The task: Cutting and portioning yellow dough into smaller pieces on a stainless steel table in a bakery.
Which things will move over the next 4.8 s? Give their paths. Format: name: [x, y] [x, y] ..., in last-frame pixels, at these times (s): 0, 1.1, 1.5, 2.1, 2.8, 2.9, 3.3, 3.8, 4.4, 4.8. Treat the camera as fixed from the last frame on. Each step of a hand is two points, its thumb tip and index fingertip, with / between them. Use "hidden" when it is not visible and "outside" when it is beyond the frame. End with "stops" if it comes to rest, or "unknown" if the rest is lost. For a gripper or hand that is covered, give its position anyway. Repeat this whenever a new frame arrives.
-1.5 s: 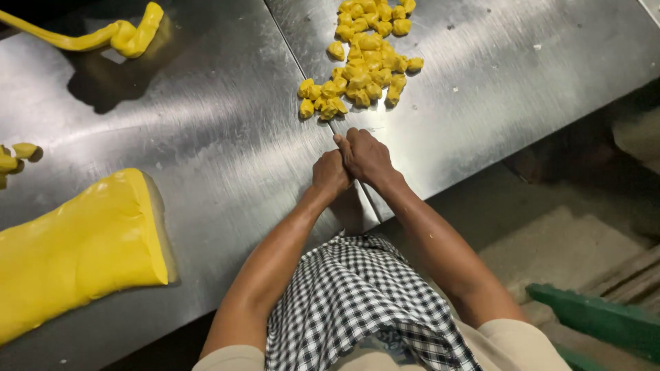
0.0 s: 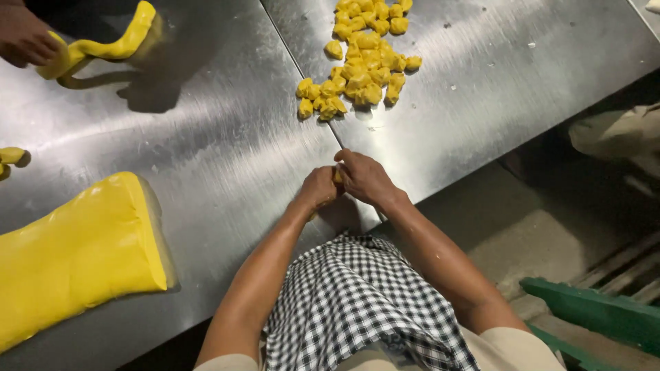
small lump of yellow dough: [337, 177] [334, 173] [331, 165] [326, 154] hidden hidden hidden [350, 128] [306, 167] [281, 190]
left hand: [343, 183]/[339, 175] [336, 168]/[334, 145] [358, 164]/[351, 167] [331, 149]/[332, 134] [354, 125]/[341, 123] [373, 131]/[359, 104] [370, 133]/[362, 137] [348, 102]/[353, 105] [350, 144]/[347, 147] [294, 181]/[282, 194]
right hand: [338, 166]/[341, 159] [339, 163]/[342, 159] [349, 134]/[358, 144] [328, 146]/[335, 150] [352, 136]/[355, 138] [361, 115]/[364, 109] [359, 106]/[367, 114] [360, 97]/[362, 86] [349, 121]/[359, 133] [380, 105]/[373, 96]

